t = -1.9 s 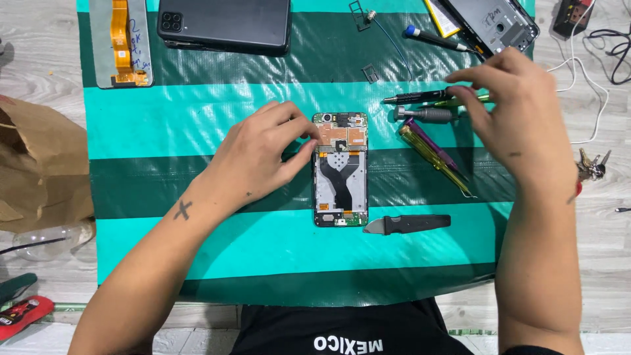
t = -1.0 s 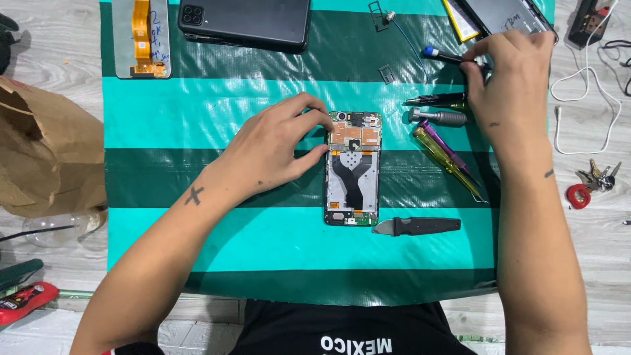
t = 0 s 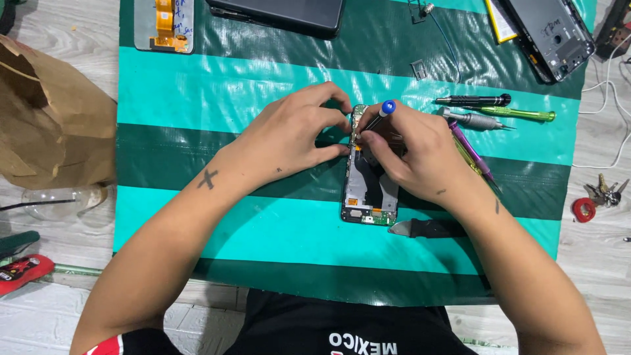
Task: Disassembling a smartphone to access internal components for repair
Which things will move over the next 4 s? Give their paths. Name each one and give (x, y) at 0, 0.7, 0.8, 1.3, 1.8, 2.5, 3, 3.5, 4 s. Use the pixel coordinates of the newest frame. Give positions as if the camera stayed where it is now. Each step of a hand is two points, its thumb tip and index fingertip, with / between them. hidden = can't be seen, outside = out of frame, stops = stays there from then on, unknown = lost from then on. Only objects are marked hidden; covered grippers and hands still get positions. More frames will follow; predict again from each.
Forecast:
blue-capped precision screwdriver: (375, 121) (367, 136) (372, 132) (354, 134) (356, 130) (380, 127) (375, 134) (418, 110) (372, 149)
left hand: (346, 151)/(341, 135) (349, 127)/(383, 92) (358, 138)/(399, 119) (385, 142)/(369, 121) (386, 167)/(387, 73) (346, 147)/(340, 138) (348, 147)/(343, 138) (331, 111)/(325, 118) (301, 80)/(287, 83)
right hand: (366, 134)/(364, 126) (361, 137)/(365, 132) (377, 138)/(375, 120) (352, 133)/(361, 132) (350, 140)/(352, 129) (375, 136)/(360, 129) (370, 138)/(361, 126) (405, 113)/(405, 113) (375, 155)/(367, 138)

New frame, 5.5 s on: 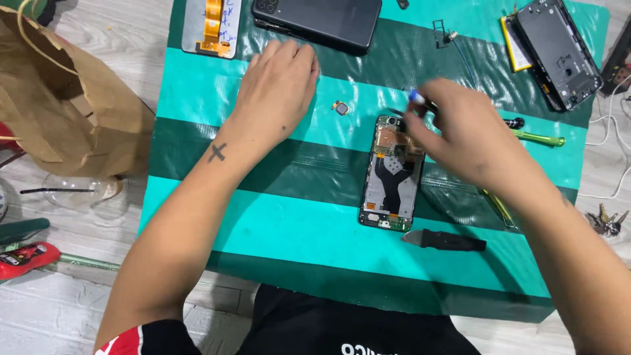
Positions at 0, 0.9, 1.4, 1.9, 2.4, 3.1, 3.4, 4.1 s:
blue-capped precision screwdriver: (424, 104) (424, 87) (489, 135) (463, 148) (459, 149) (446, 157) (418, 172) (402, 188)
left hand: (313, 70)/(307, 72) (305, 60)/(305, 63) (405, 173)/(415, 139) (399, 183)/(416, 138) (401, 185)/(412, 135) (377, 175)/(390, 161) (365, 170)/(386, 155) (372, 176)/(393, 155)
right hand: (408, 116)/(414, 120) (405, 97)/(391, 92) (472, 131)/(477, 133) (442, 143)/(454, 144) (436, 147)/(449, 146) (427, 154)/(437, 154) (435, 177)/(410, 164) (400, 190)/(389, 172)

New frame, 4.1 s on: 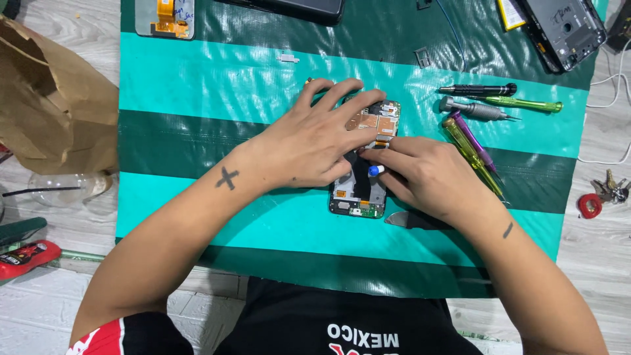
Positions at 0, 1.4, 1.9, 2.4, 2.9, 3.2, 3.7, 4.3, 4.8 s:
blue-capped precision screwdriver: (380, 169) (394, 143) (403, 140) (399, 141) (400, 137) (401, 135) (400, 136) (400, 142) (397, 145)
dark flex cable with orange ends: (361, 172) (361, 172) (354, 173) (346, 174) (338, 176) (343, 172) (343, 174) (343, 177) (348, 218)
left hand: (346, 157)/(368, 134) (355, 140)/(345, 130) (355, 149)/(342, 149) (357, 157)/(351, 162) (343, 147)/(329, 156) (353, 159)/(332, 150) (346, 175)/(360, 127) (336, 192)/(323, 182) (349, 224)/(354, 228)
right hand: (378, 171)/(365, 152) (381, 144)/(385, 128) (370, 165)/(405, 132) (367, 165)/(401, 131) (371, 162)/(401, 125) (373, 161)/(399, 121) (375, 160)/(399, 122) (375, 160)/(399, 120) (379, 157)/(380, 111)

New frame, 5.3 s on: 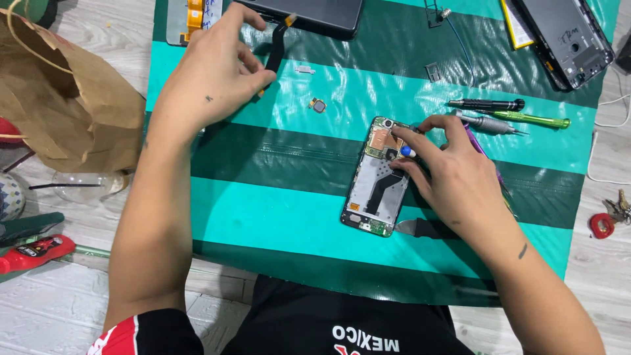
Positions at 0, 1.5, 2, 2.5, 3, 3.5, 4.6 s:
blue-capped precision screwdriver: (411, 154) (419, 145) (407, 153) (405, 153) (404, 139) (406, 143) (432, 130)
left hand: (271, 76)/(262, 32) (376, 168)/(390, 132) (382, 165)/(397, 119) (402, 158)/(423, 144) (411, 148)/(417, 126) (416, 154)/(398, 130) (374, 110)/(373, 104)
right hand: (397, 162)/(397, 127) (400, 143)/(408, 141) (381, 158)/(397, 148) (413, 158)/(401, 147) (399, 148)/(402, 147) (392, 150)/(392, 139) (424, 141)/(421, 131)

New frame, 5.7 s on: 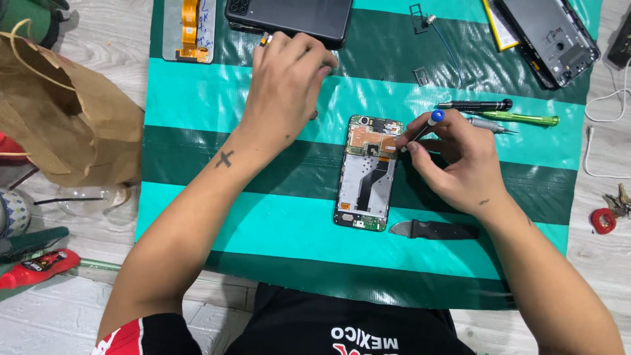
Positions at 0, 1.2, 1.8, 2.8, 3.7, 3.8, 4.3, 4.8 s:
blue-capped precision screwdriver: (422, 131) (417, 141) (416, 148) hidden hidden hidden hidden hidden
left hand: (322, 67)/(331, 66) (371, 164)/(377, 152) (373, 165)/(376, 151) (376, 164)/(389, 138) (405, 166)/(419, 110) (404, 158)/(423, 106) (410, 162)/(434, 95) (412, 155)/(446, 85)
right hand: (411, 143)/(413, 134) (396, 148)/(404, 143) (403, 150)/(397, 133) (403, 154)/(386, 158) (393, 161)/(386, 157) (397, 154)/(384, 152) (397, 149)/(398, 135) (416, 150)/(404, 128)

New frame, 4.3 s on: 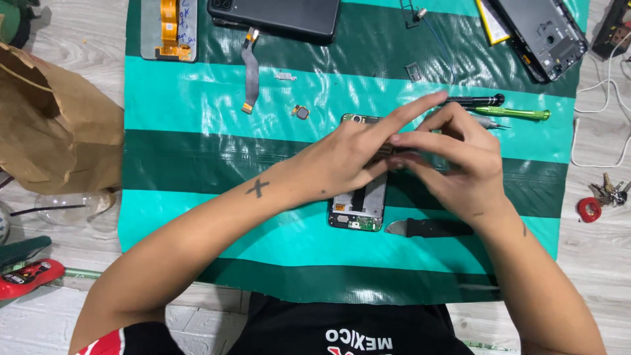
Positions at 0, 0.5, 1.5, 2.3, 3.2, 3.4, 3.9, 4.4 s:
left hand: (409, 163)/(434, 95) (410, 155)/(446, 83) (376, 137)/(392, 135) (356, 271)/(313, 189) (355, 264)/(313, 189) (349, 215)/(342, 183) (395, 161)/(399, 153) (388, 159)/(398, 152)
right hand: (396, 150)/(397, 136) (416, 151)/(404, 129) (423, 140)/(408, 126) (408, 155)/(389, 134) (396, 166)/(390, 142) (407, 159)/(394, 148) (428, 154)/(412, 149) (433, 159)/(420, 154)

